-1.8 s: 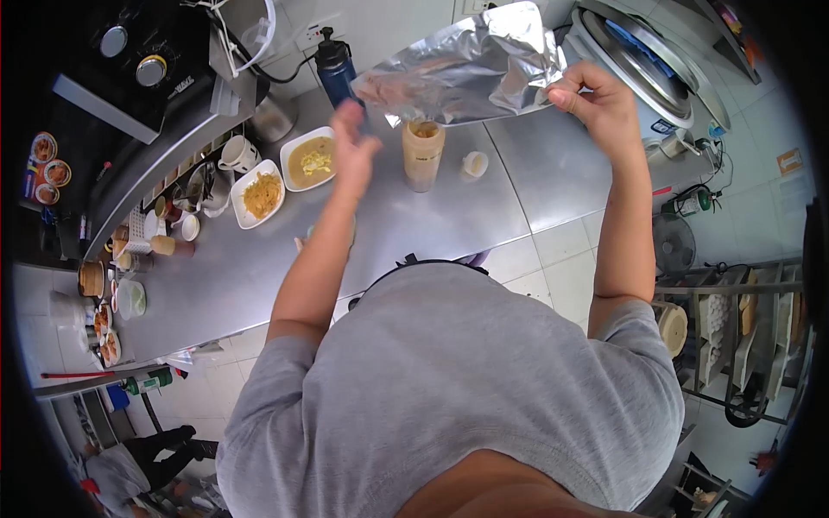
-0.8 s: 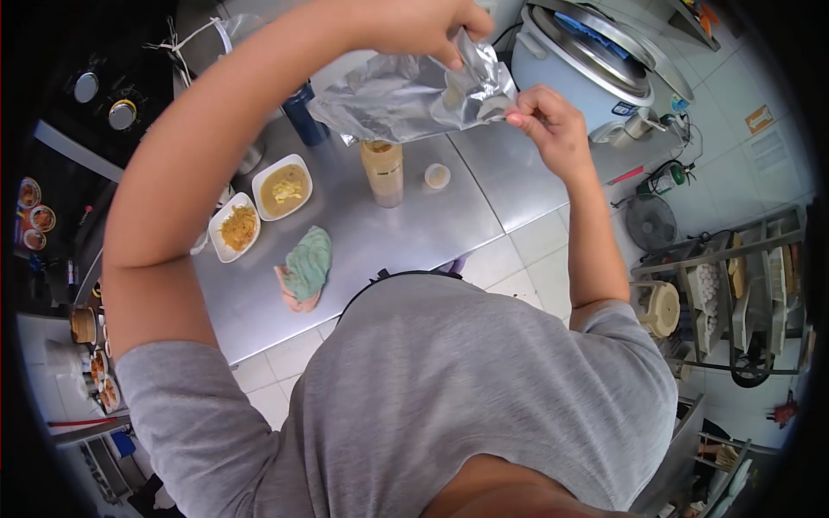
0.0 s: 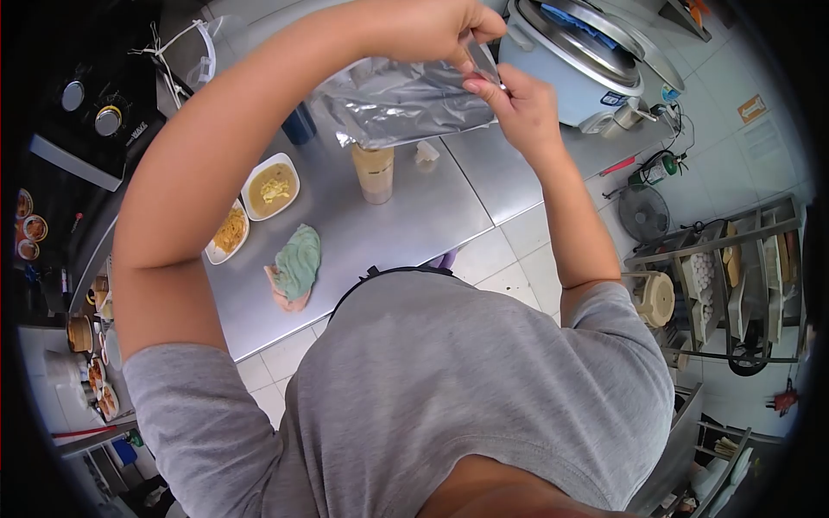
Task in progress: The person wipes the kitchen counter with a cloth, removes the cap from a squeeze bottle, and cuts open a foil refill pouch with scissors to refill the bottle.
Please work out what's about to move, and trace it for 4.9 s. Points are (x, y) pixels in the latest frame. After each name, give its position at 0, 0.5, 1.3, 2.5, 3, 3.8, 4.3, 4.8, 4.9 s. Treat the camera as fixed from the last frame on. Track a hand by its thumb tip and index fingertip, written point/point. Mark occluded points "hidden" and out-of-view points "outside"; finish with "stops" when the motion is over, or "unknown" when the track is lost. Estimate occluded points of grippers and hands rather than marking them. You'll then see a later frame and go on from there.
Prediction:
flattened silver foil pouch: (404, 98) (399, 96) (428, 95) (437, 118) (450, 120) (454, 133) (453, 122) (459, 138) (461, 139)
left hand: (461, 65)/(454, 47) (434, 58)/(427, 34) (458, 186)/(466, 165) (415, 143)/(433, 137) (403, 138)/(421, 130) (394, 129)/(421, 118) (477, 176)/(504, 164) (432, 160)/(449, 156) (423, 155)/(438, 148)
right hand: (465, 85)/(490, 92) (477, 96)/(484, 90) (487, 110)/(496, 102) (491, 160)/(500, 151) (510, 163)/(517, 151) (508, 188)/(512, 177) (504, 180)/(508, 168) (501, 195)/(506, 186) (502, 198)/(508, 189)

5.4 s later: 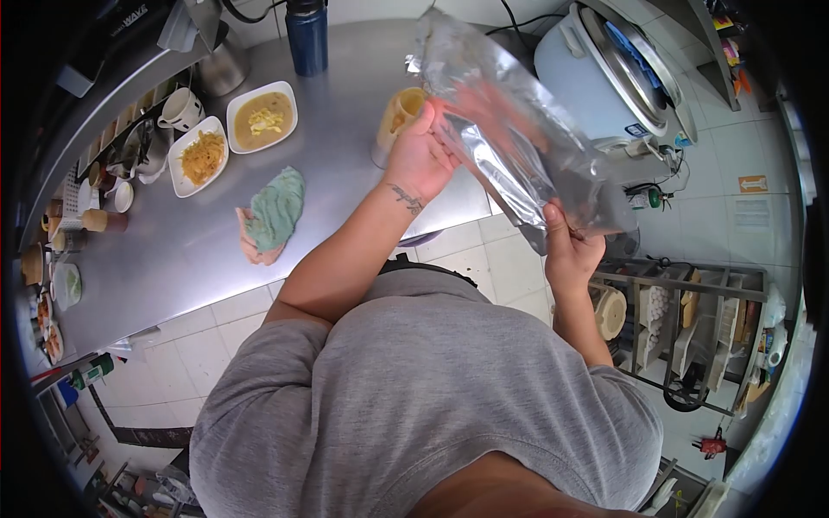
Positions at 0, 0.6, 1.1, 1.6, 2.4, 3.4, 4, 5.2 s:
flattened silver foil pouch: (521, 129) (511, 113) (148, 329) (156, 459) (182, 509) hidden hidden hidden
green and pink cloth: (271, 215) (271, 215) (263, 227) (140, 297) (96, 317) (96, 317) (130, 284) (418, 139)
squeeze bottle with tan sauce: (396, 126) (396, 126) (396, 126) (396, 126) (396, 126) (396, 126) (396, 126) (380, 149)
left hand: (433, 104)/(449, 102) (474, 194)/(471, 169) (185, 371)/(185, 369) (179, 464)/(179, 463) (190, 516)/outside (119, 398)/(117, 394) (139, 304)/(132, 287) (400, 177)/(390, 132)
right hand: (545, 211)/(550, 205) (497, 213)/(501, 193) (259, 217)/(272, 188) (144, 332)/(132, 307) (94, 408)/(88, 409) (244, 443)/(249, 436) (248, 400)/(254, 392) (400, 161)/(425, 133)

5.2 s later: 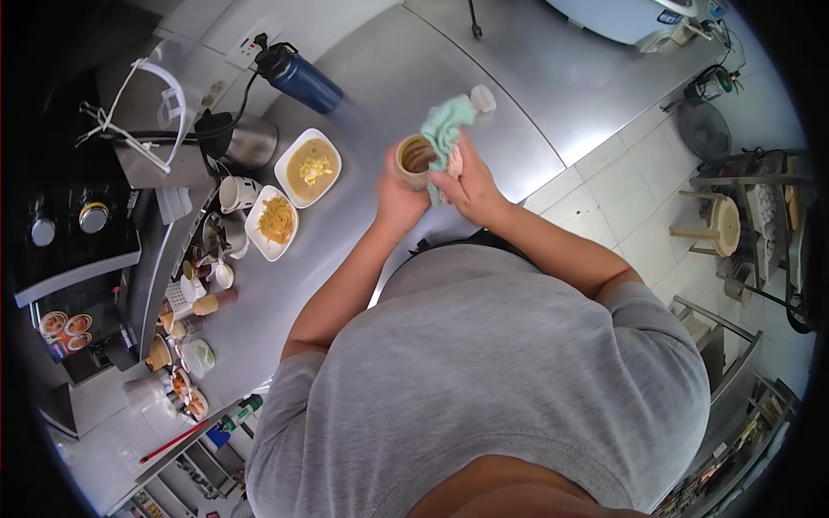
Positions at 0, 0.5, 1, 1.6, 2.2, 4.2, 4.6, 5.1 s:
green and pink cloth: (447, 136) (430, 109) (473, 94) (415, 114) (407, 119) (441, 166) stops
squeeze bottle with tan sauce: (416, 162) (441, 157) (440, 147) (439, 174) (406, 155) (372, 144) stops
full foil pouch with yellow label: hidden hidden hidden hidden hidden hidden (258, 349) (240, 330)
left hand: (447, 181)/(416, 143) (461, 178)/(441, 138) (450, 187)/(399, 128) (455, 175)/(416, 137) (433, 165)/(394, 127) unknown
right hand: (433, 174)/(447, 132) (432, 104)/(431, 109) (480, 70)/(460, 83) (412, 106)/(414, 113) (409, 121)/(407, 102) (234, 462)/(135, 391) (234, 354)/(238, 346) (234, 342)/(232, 329)

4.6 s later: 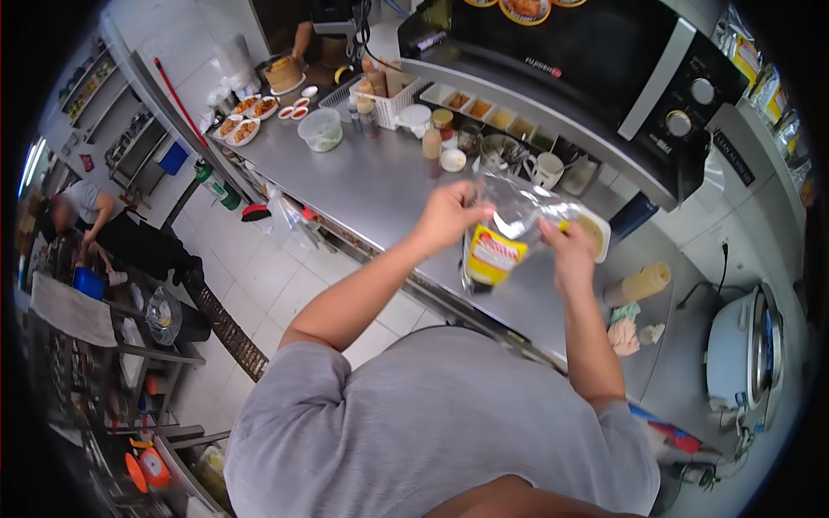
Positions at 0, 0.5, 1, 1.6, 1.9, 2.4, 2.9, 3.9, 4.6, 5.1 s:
full foil pouch with yellow label: (503, 236) (452, 196) (454, 197) (454, 197) (454, 197) (454, 197) (454, 197) (456, 202) (458, 216) (437, 216)
black and teal scissors: hidden hidden hidden hidden (286, 61) (418, 155) (517, 281) (497, 225) (500, 231) (495, 249)
left hand: (492, 209)/(484, 206) (426, 186)/(439, 162) (343, 79)/(351, 71) (352, 46)/(350, 43) (292, 60)/(291, 55) (391, 119)/(408, 107) (491, 252)/(492, 269) (448, 156)/(445, 146) (452, 171)/(450, 163) (430, 175)/(427, 166)
right hand: (545, 223)/(546, 225) (473, 198)/(481, 195) (497, 177)/(521, 163) (401, 144)/(414, 140) (359, 153)/(371, 147) (387, 185)/(421, 163) (484, 264)/(528, 246) (484, 241)/(505, 216) (480, 242)/(499, 243) (493, 260)/(504, 251)

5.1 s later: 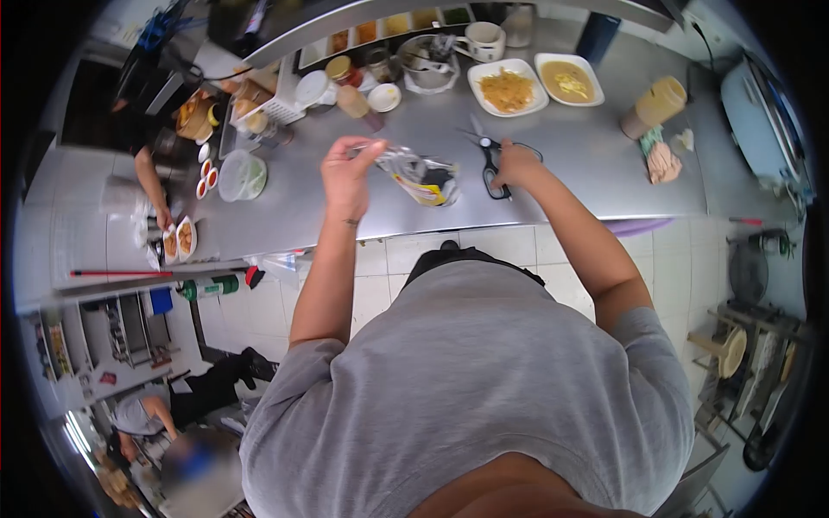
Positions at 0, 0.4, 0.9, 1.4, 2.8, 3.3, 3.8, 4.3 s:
full foil pouch with yellow label: (422, 176) (470, 183) (490, 131) (636, 132) (733, 159) (723, 125) (735, 121) (740, 114)
left hand: (382, 146)/(371, 140) (398, 145)/(387, 132) (462, 68)/(456, 47) (709, 70)/(700, 58) (755, 160)/(742, 139) (735, 116)/(731, 123) (732, 102)/(731, 121) (723, 89)/(733, 105)
right hand: (503, 169)/(506, 152) (451, 139)/(447, 144) (472, 67)/(450, 77) (612, 131)/(578, 136) (752, 208)/(743, 189) (769, 179)/(763, 172) (780, 159)/(779, 160) (782, 134)/(784, 140)

